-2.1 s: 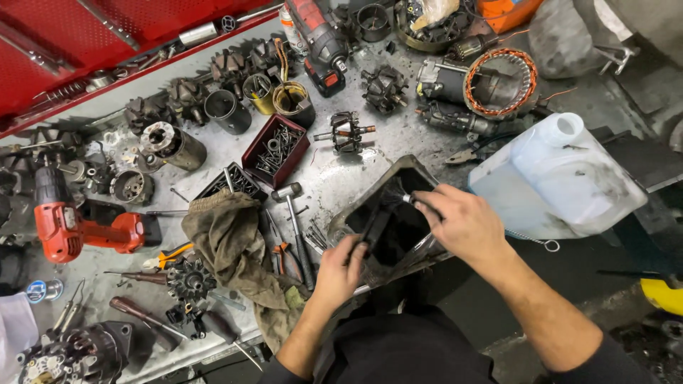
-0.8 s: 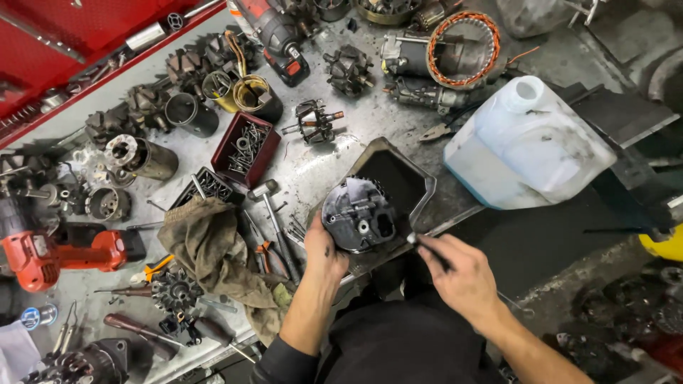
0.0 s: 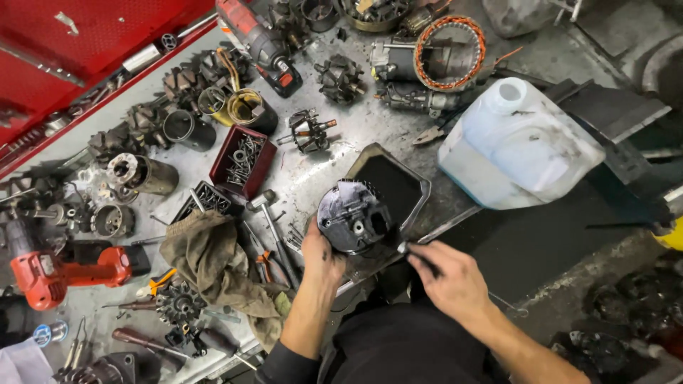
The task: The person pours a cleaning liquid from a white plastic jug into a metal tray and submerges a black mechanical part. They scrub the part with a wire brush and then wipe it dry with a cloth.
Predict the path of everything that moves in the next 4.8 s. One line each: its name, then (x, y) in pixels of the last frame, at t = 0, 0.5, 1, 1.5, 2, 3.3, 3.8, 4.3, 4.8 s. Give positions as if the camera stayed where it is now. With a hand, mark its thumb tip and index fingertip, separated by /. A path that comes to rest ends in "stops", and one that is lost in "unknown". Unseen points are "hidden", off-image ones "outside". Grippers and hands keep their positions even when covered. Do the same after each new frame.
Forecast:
round black plastic alternator cover: (353, 217) (356, 208) (346, 203) (345, 233) (297, 284) (149, 323) (133, 337) (217, 300) hidden
cleaning brush with wire loop handle: (415, 256) (411, 235) (407, 239) (400, 201) (406, 199) (409, 209) stops
dirty olive-brown cloth: (217, 265) (217, 265) (217, 265) (217, 265) (217, 265) (238, 309) (189, 322) (245, 377) outside
left hand: (315, 214)/(331, 201) (329, 220)/(336, 206) (307, 219)/(320, 203) (302, 249)/(316, 236) (261, 315)/(269, 298) (99, 353)/(118, 328) (93, 371)/(110, 348) (179, 320)/(200, 295) outside/(277, 378)
right hand: (412, 253)/(413, 239) (404, 239)/(407, 230) (401, 244)/(402, 233) (409, 224)/(395, 199) (402, 222)/(393, 191) (226, 286)/(236, 276) (170, 270)/(170, 273) unknown

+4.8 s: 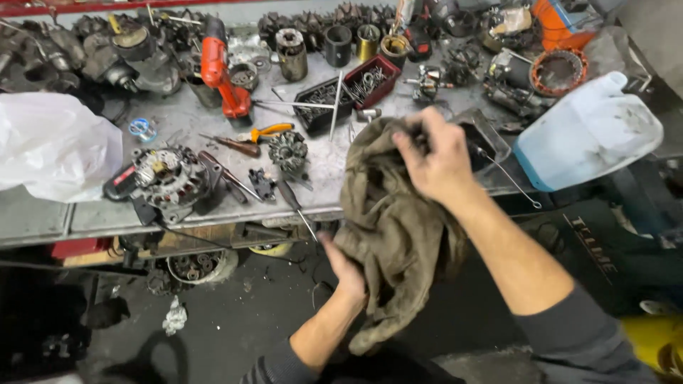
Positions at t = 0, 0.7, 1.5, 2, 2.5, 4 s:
dirty olive-brown cloth: (397, 229) (330, 288) (272, 319) (286, 307) (302, 308) (435, 343)
left hand: (320, 233)/(363, 211) (293, 267)/(309, 278) (256, 264)/(265, 276) (267, 295)/(273, 284) (274, 312)/(283, 288) (410, 296)/(410, 301)
right hand: (395, 133)/(411, 131) (362, 276)/(374, 263) (269, 331)/(287, 300) (283, 326)/(299, 304) (316, 329)/(343, 299) (480, 367)/(497, 349)

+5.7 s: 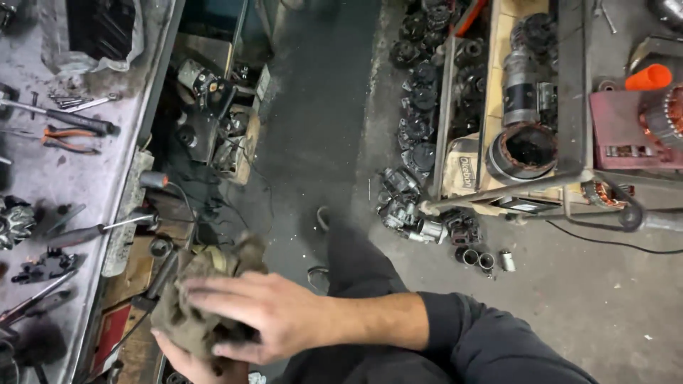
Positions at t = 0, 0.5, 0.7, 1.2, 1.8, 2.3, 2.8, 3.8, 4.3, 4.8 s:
dirty olive-brown cloth: (205, 299) (189, 312) (209, 293) (224, 250) (240, 161) (218, 143) (171, 212) (91, 344) (108, 285) (118, 301)
right hand: (216, 348)/(192, 295) (253, 359)/(211, 298) (253, 311)/(231, 295) (253, 282)/(242, 213) (238, 123)/(223, 96) (230, 148)/(167, 104) (214, 207)/(118, 198) outside (146, 339)/(104, 343) (145, 370)/(106, 374)

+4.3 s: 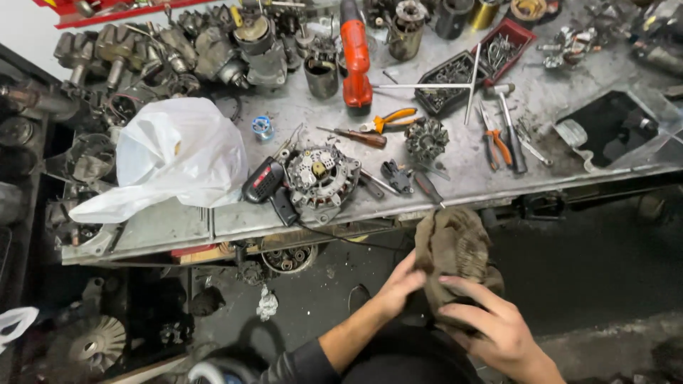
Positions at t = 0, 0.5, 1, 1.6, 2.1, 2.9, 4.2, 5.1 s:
dirty olive-brown cloth: (456, 261) (447, 275) (428, 259) (415, 300) (415, 300) (414, 292) (401, 235) (535, 278)
left hand: (421, 266)/(432, 244) (411, 281)/(425, 254) (389, 271)/(392, 250) (394, 297)/(405, 290) (396, 296)/(408, 288) (397, 296)/(406, 285) (388, 249)/(395, 242) (526, 266)/(516, 256)
right hand: (448, 328)/(447, 305) (434, 345)/(426, 318) (472, 300)/(461, 272) (449, 367)/(450, 289) (436, 345)/(440, 276) (435, 307)/(437, 272) (394, 320)/(436, 283) (582, 331)/(596, 300)

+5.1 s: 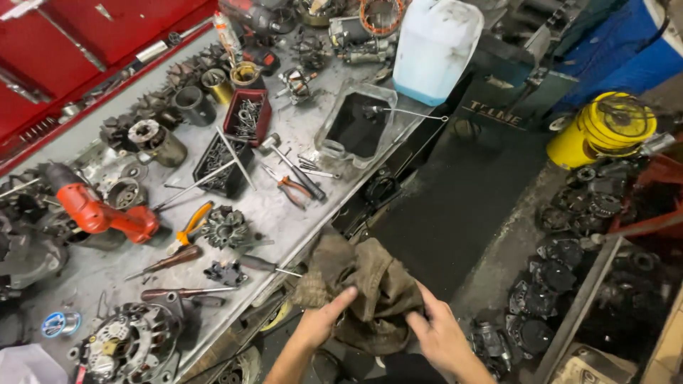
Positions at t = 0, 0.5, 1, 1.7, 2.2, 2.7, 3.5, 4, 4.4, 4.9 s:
dirty olive-brown cloth: (361, 290) (377, 280) (361, 327) outside outside outside outside outside (313, 369) outside
left hand: (347, 287)/(348, 275) (355, 275)/(350, 266) (333, 342)/(349, 333) (289, 377)/(306, 368) (291, 370)/(288, 355) (273, 377)/(276, 352) (290, 358)/(294, 339) (304, 376)/(316, 356) (306, 345)/(311, 324) (300, 364)/(302, 336)
right hand: (409, 312)/(406, 277) (403, 303)/(429, 255) (379, 379)/(397, 289) outside outside outside outside outside outside outside

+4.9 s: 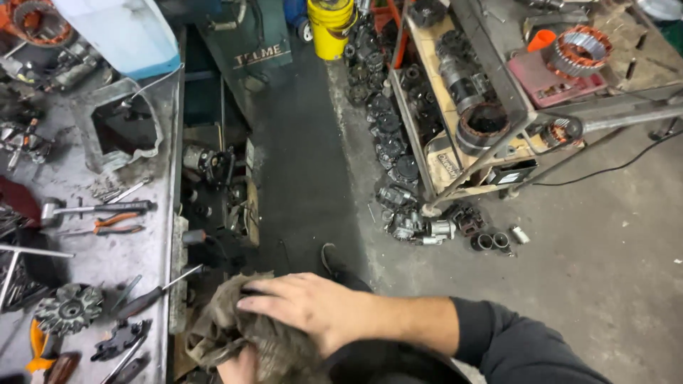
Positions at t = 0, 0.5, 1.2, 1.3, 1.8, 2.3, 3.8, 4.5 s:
round black plastic alternator cover: hidden hidden (255, 374) (245, 366) (279, 312) hidden hidden hidden
dirty olive-brown cloth: (245, 331) (251, 340) (234, 348) (238, 344) (243, 308) (224, 334) (277, 338) (278, 277)
left hand: (249, 328)/(231, 310) (243, 315)/(224, 298) (204, 354)/(223, 320) (208, 341)/(223, 318) (228, 358)/(227, 332) (254, 373)/(218, 358) (268, 369)/(252, 335) (223, 356)/(212, 355)
right hand: (300, 363)/(244, 298) (282, 361)/(239, 311) outside/(200, 312) (230, 383)/(189, 307) (293, 250)/(281, 253) (257, 282)/(243, 302) (280, 282)/(285, 287) (287, 247)/(290, 246)

